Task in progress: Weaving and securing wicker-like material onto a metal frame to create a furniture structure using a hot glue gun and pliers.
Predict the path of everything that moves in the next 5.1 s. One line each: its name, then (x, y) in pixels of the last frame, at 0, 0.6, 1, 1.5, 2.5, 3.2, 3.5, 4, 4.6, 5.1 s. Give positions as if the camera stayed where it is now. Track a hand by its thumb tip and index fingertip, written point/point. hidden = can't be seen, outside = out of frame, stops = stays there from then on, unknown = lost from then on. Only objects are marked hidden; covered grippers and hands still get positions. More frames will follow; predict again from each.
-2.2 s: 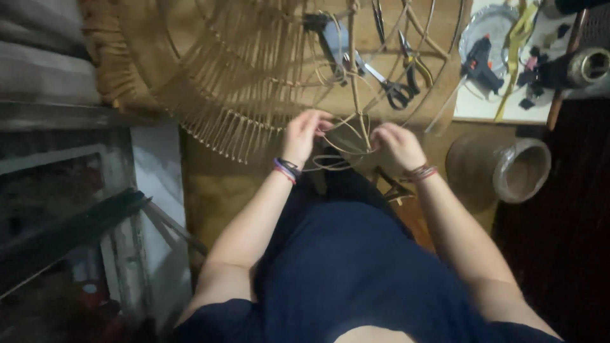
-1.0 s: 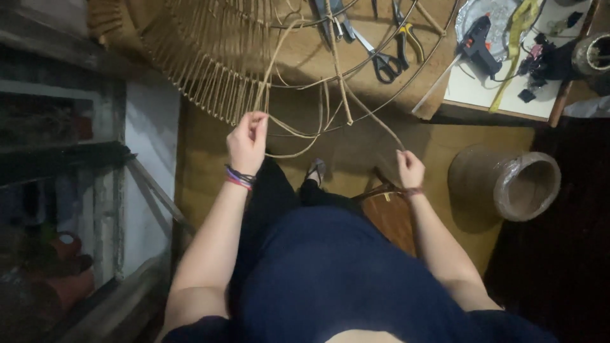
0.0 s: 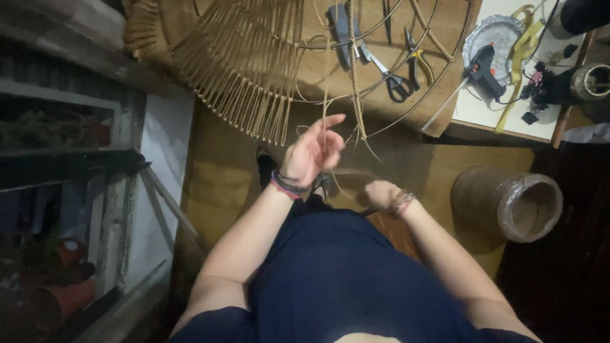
long tan wicker cord: (326, 143) (336, 145) (330, 145) (327, 140) (323, 144) (358, 158) (342, 155) (338, 148) (358, 136) (330, 145)
left hand: (325, 131)/(348, 131) (343, 191)/(352, 189) (340, 172)/(354, 174) (326, 186)/(330, 187) (324, 191)/(333, 188) (334, 147)/(347, 149) (336, 152)/(349, 146) (338, 145)/(347, 146) (341, 193)/(337, 195) (331, 172)/(342, 162)
right hand: (356, 205)/(363, 200) (356, 198)/(360, 179) (366, 178)/(361, 176) (370, 148)/(358, 148) (380, 148)/(371, 163) (370, 189)/(368, 192) (360, 188)/(358, 188) (366, 201)/(372, 205) (372, 151)/(355, 153) (363, 174)/(358, 178)

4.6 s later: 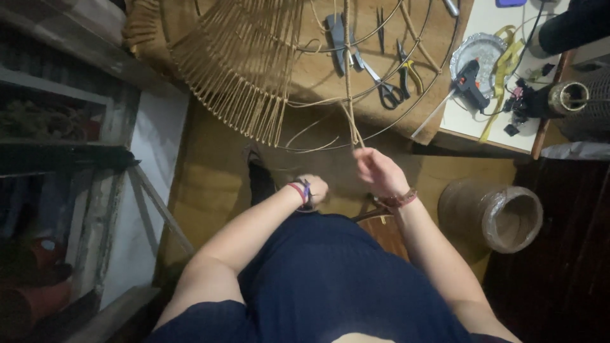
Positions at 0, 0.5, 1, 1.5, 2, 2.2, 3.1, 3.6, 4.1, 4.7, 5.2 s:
long tan wicker cord: (353, 143) (325, 152) (320, 144) (328, 116) (362, 133) (343, 140) (352, 146) (345, 153) (345, 144) (327, 157) (328, 152)
left hand: (336, 199)/(332, 201) (326, 178)/(337, 169) (319, 163)/(317, 143) (315, 190)/(311, 191) (339, 131)/(348, 129) (344, 157)/(358, 162) (321, 145)/(340, 142) (333, 183)/(342, 183) (333, 201)/(335, 205) (324, 143)/(338, 137) (326, 151)/(339, 146)
right hand: (367, 157)/(350, 159) (358, 180)/(352, 184) (357, 172)/(348, 174) (379, 130)/(364, 131) (362, 166)/(355, 168) (342, 186)/(340, 185) (354, 198)/(354, 202) (340, 194)/(328, 195) (351, 170)/(341, 167) (345, 203)/(349, 198) (351, 199)/(346, 199)

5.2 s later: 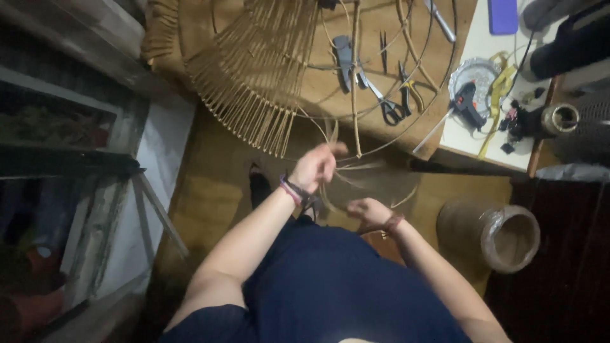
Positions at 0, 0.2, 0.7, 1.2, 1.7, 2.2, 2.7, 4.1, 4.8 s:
long tan wicker cord: (334, 162) (363, 162) (334, 159) (336, 185) (346, 145) (367, 102) (374, 106) (376, 101) (366, 126)
left hand: (333, 161)/(345, 157) (344, 199)/(346, 201) (338, 186)/(347, 180) (333, 161)/(349, 144) (338, 86)/(335, 68) (348, 110)/(345, 109) (367, 59)/(365, 43) (349, 162)/(343, 156) (353, 164)/(346, 175)
right hand: (355, 210)/(350, 209) (369, 167)/(355, 167) (362, 198)/(360, 206) (353, 214)/(356, 214) (354, 164)/(348, 162) (405, 70)/(388, 72) (423, 114)/(413, 111) (384, 130)/(367, 123) (376, 138)/(355, 133)

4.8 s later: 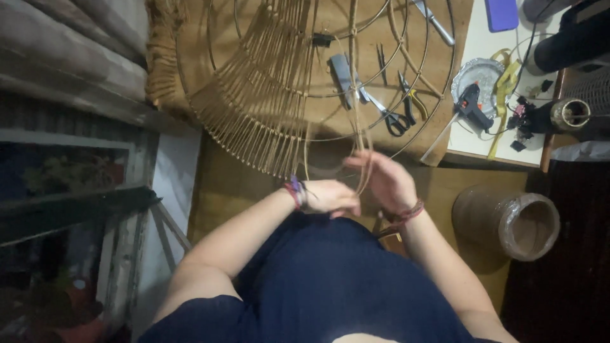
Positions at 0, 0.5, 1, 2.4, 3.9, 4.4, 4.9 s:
long tan wicker cord: (362, 157) (343, 149) (333, 155) (340, 161) (346, 178) (359, 202) (322, 105)
left hand: (354, 194)/(348, 204) (337, 187)/(356, 164) (335, 151)/(352, 153) (344, 192)/(354, 174) (327, 199)/(332, 196) (319, 105)/(314, 90) (318, 82)/(328, 90)
right hand: (372, 169)/(353, 162) (362, 185)/(354, 192) (350, 209)/(351, 212) (358, 196)/(358, 203) (378, 163)/(363, 155) (366, 165)/(369, 161) (333, 13)/outside

